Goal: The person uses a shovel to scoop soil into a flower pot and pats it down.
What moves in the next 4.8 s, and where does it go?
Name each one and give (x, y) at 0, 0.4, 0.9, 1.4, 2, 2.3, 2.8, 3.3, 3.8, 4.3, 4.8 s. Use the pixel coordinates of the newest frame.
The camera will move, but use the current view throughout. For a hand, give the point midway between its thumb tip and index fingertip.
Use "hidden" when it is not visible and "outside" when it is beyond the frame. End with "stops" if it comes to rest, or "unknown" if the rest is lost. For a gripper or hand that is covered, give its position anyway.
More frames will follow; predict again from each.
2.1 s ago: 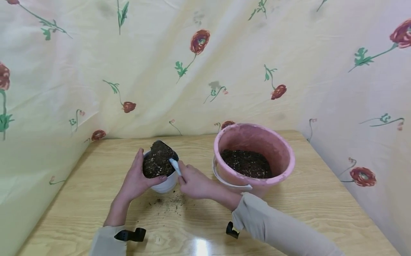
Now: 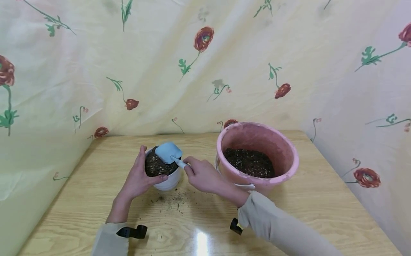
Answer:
light blue hand shovel: (173, 156) (170, 159) (167, 161) (168, 161) (163, 162) (161, 164) (164, 163) (167, 162) (171, 161) (177, 162) (173, 153)
right hand: (190, 165) (188, 172) (186, 175) (186, 175) (183, 168) (182, 170) (182, 166) (186, 166) (190, 170) (202, 170) (192, 161)

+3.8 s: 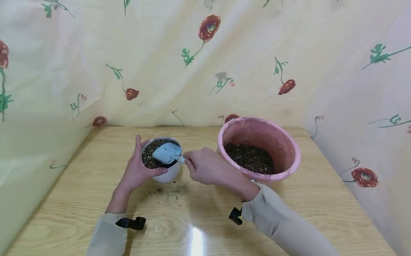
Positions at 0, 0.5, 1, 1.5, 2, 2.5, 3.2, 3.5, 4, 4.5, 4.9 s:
light blue hand shovel: (172, 155) (179, 157) (175, 148) (174, 150) (168, 150) (168, 151) (165, 154) (163, 148) (166, 135) (181, 133) (219, 132)
right hand: (192, 165) (204, 165) (195, 156) (187, 153) (181, 151) (181, 157) (180, 158) (181, 153) (188, 143) (209, 141) (246, 140)

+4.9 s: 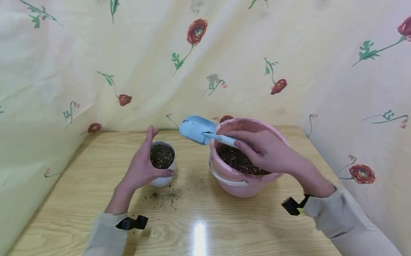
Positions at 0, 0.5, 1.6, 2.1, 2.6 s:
light blue hand shovel: (206, 134) (241, 139) (238, 158) stops
left hand: (170, 150) (190, 153) (193, 164) (191, 165) (179, 157)
right hand: (234, 141) (274, 148) (261, 155) (261, 155) (261, 143)

